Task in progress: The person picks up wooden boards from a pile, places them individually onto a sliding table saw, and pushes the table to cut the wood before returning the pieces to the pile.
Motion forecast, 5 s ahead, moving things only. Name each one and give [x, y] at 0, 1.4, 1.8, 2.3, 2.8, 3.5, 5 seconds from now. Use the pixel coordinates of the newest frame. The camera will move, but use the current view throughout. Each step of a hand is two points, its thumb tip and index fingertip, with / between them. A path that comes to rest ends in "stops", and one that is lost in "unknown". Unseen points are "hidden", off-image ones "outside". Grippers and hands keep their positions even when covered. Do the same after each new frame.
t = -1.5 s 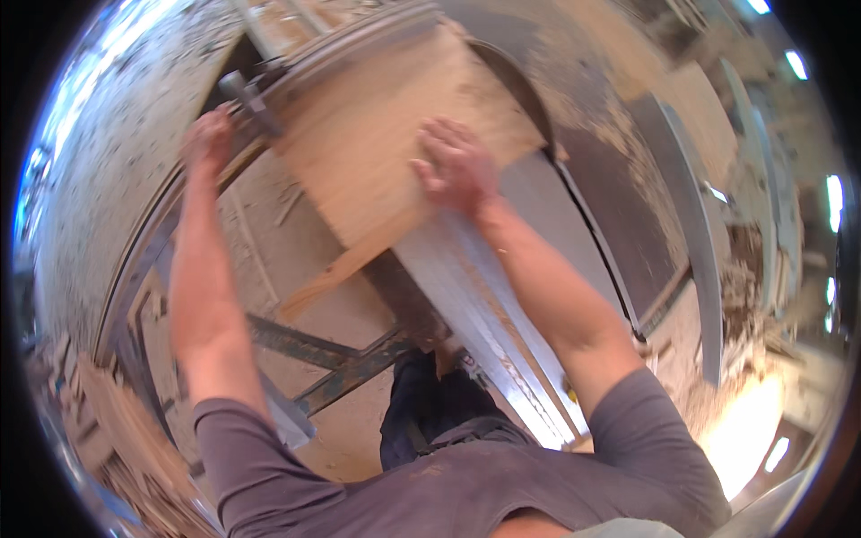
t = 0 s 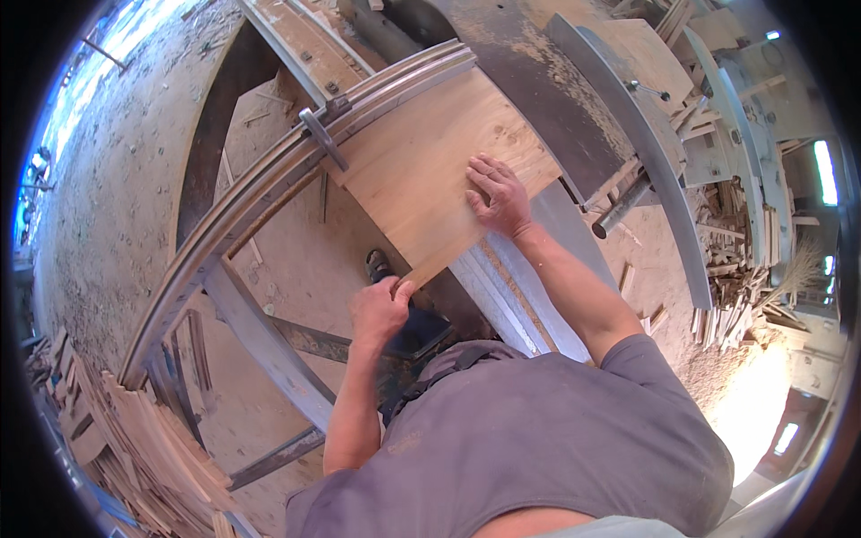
light wooden board with knots: [441, 164] [519, 205] [474, 177] [455, 180] [447, 178] [441, 162] [350, 59]
sliding saw table with crosscut fence: [500, 289] [513, 290] [513, 290] [513, 290] [513, 279] [515, 267] [378, 108]
left hand: [410, 285]/[399, 283] [411, 178]/[415, 175] [409, 200]/[401, 186] [367, 224]/[358, 218] [269, 148]/[265, 163] [266, 132]/[264, 154] [226, 56]/[223, 72]
right hand: [473, 192]/[472, 171] [597, 206]/[588, 203] [552, 194]/[546, 193] [536, 188]/[526, 196] [529, 200]/[541, 219] [458, 197]/[458, 167] [362, 77]/[365, 58]

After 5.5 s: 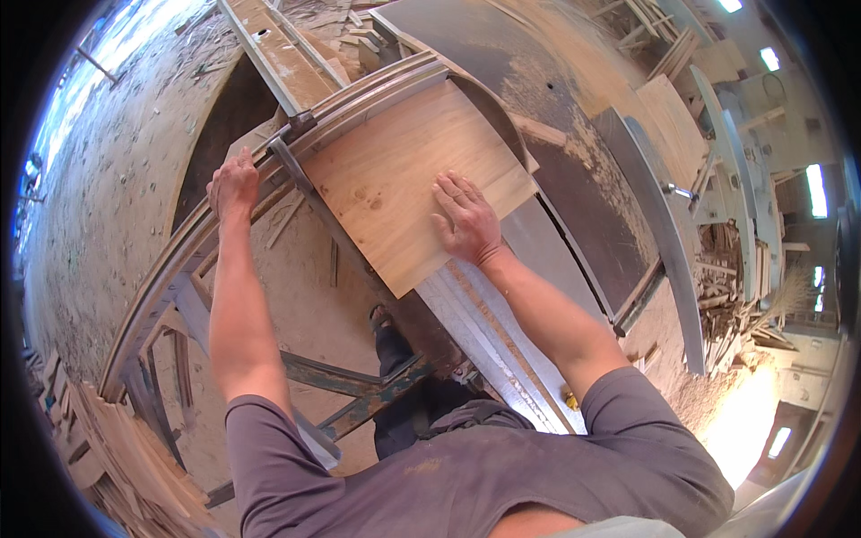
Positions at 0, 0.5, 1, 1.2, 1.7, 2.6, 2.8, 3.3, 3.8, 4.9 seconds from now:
light wooden board with knots: [414, 182] [471, 251] [504, 324] [528, 373] [576, 441] [622, 522] [639, 525] [653, 509] stops
sliding saw table with crosscut fence: [478, 309] [530, 377] [613, 463] stops
left hand: [245, 150]/[241, 164] [304, 245]/[278, 230] [432, 372]/[411, 355] [408, 384]/[413, 372] [481, 426]/[480, 412] [610, 496]/[612, 486] [619, 518]/[626, 504] [620, 527]/[635, 516] [626, 526]/[642, 515] [636, 512]/[648, 501]
right hand: [437, 216]/[438, 186] [488, 284]/[489, 254] [563, 331]/[579, 311] [563, 405]/[560, 388] [547, 521]/[567, 504] outside/[611, 536] outside/[636, 532] [639, 530]/[640, 527] [640, 528]/[640, 525] [644, 524]/[645, 520]

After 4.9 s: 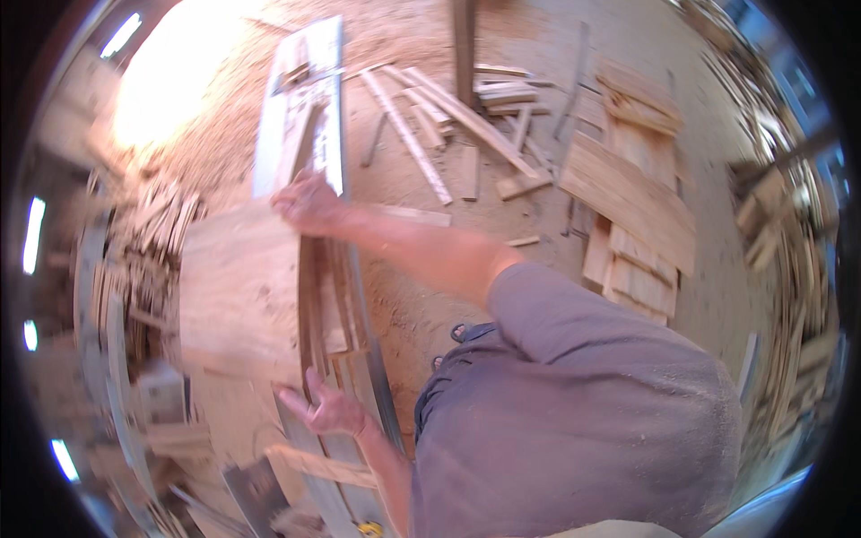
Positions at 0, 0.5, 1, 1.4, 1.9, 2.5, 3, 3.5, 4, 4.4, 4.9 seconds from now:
light wooden board with knots: [242, 289] [252, 259] [252, 259] [252, 259] hidden hidden hidden hidden hidden hidden hidden
orange-brown wooden board: [636, 85] [636, 85] [636, 85] [636, 85] [636, 85] [642, 89] [629, 90] [611, 98] [626, 101] [660, 142] [674, 342]
left hand: [307, 371]/[281, 385] [374, 400]/[335, 393] [487, 296]/[484, 276] [573, 233]/[574, 217] [609, 99]/[605, 102] [616, 94]/[608, 94] [611, 126]/[608, 129] [575, 112]/[575, 119] [590, 105]/[593, 108] [610, 119]/[619, 121] [687, 252]/[696, 257]
right hand: [280, 206]/[277, 206] [464, 267]/[465, 272] [576, 309]/[573, 307] [616, 286]/[612, 284] [606, 316]/[605, 315] [595, 258]/[593, 266] [624, 145]/[622, 150] [612, 134]/[612, 137] [632, 137]/[636, 139] [658, 191]/[663, 191] [690, 353]/[703, 358]

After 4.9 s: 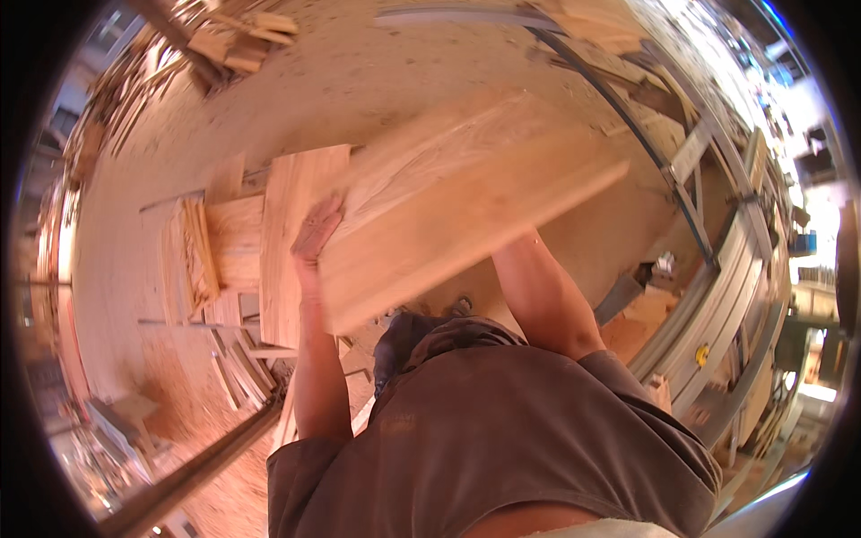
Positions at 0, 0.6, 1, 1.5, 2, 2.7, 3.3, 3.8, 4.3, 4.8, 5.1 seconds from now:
orange-brown wooden board: [464, 202] [583, 142] [703, 185] [762, 170] [758, 231] [749, 253] [749, 246] [748, 245] [745, 248] stops
left hand: [343, 227]/[342, 210] [488, 119]/[479, 92] [624, 129]/[611, 134] [728, 201]/[735, 225] [729, 198]/[723, 208] [745, 200]/[741, 195] [731, 207]/[728, 200] [726, 214]/[722, 212] [725, 212]/[720, 208] [730, 211]/[723, 208] [724, 207]/[719, 204]
right hand: [464, 159]/[458, 128] [610, 152]/[615, 129] [701, 171]/[715, 150] [758, 209]/[775, 191] [734, 266]/[736, 246] [720, 268]/[733, 257] [727, 262]/[739, 252] [733, 258]/[738, 253] [735, 253]/[742, 252] stops

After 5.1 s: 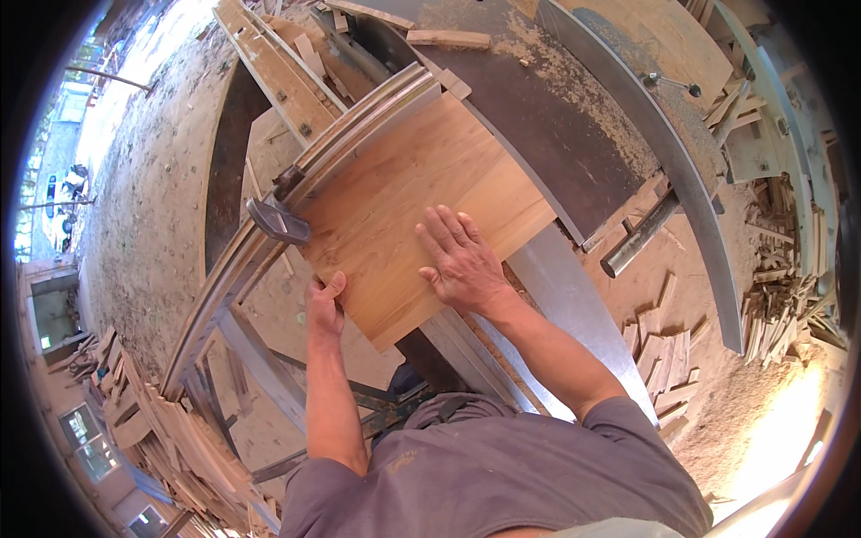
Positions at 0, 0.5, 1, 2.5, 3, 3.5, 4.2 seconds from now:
orange-brown wooden board: [420, 215] [416, 208] [385, 175] [319, 122] [344, 170] [404, 220] [347, 370]
sliding saw table with crosscut fence: [511, 330] [499, 330] [470, 311] [472, 244] [512, 272] [533, 307] [533, 307]
left hand: [339, 272]/[336, 259] [237, 210]/[238, 217] [224, 185]/[226, 193] [208, 130]/[215, 137] [219, 164]/[222, 167] [370, 308]/[370, 293] [280, 421]/[271, 406]
right hand: [425, 272]/[424, 226] [420, 263]/[420, 219] [390, 223]/[390, 181] [339, 142]/[335, 108] [372, 191]/[366, 152] [506, 210]/[525, 177] [422, 336]/[433, 288]

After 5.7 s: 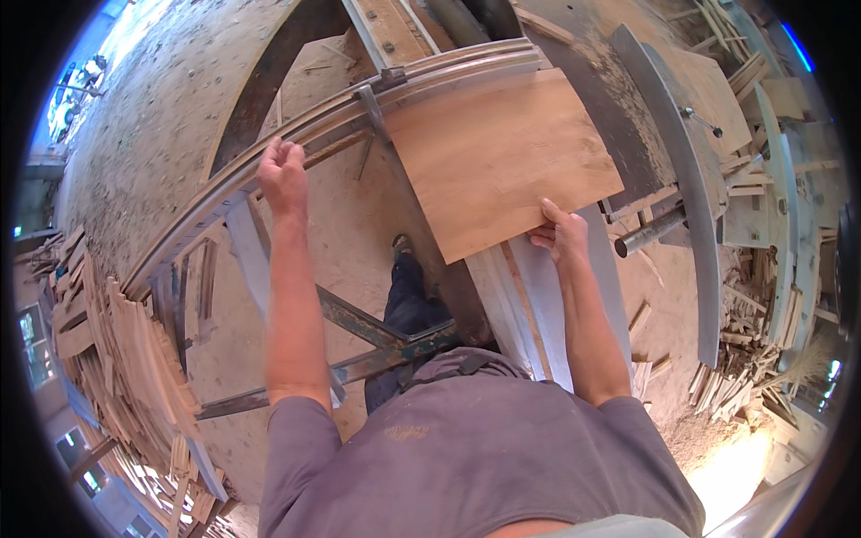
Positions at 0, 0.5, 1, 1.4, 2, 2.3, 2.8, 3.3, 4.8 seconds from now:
orange-brown wooden board: [500, 161] [496, 159] [499, 152] [493, 128] [457, 70] [442, 49] [431, 38] [445, 64] [622, 213]
sliding saw table with crosscut fence: [527, 289] [524, 288] [534, 284] [525, 260] [484, 194] [467, 167] [467, 147] [486, 183] [532, 259]
left hand: [296, 144]/[283, 136] [306, 99]/[302, 106] [307, 98]/[301, 110] [305, 79]/[300, 93] [293, 35]/[287, 50] [292, 18]/[286, 34] [296, 16]/[290, 29] [302, 35]/[296, 48] [385, 136]/[376, 122]
right hand: [545, 199]/[539, 209] [540, 211]/[548, 239] [500, 198]/[508, 168] [490, 174]/[501, 141] [454, 102]/[467, 74] [440, 75]/[453, 50] [437, 64]/[449, 39] [456, 95]/[466, 67] [642, 302]/[646, 279]

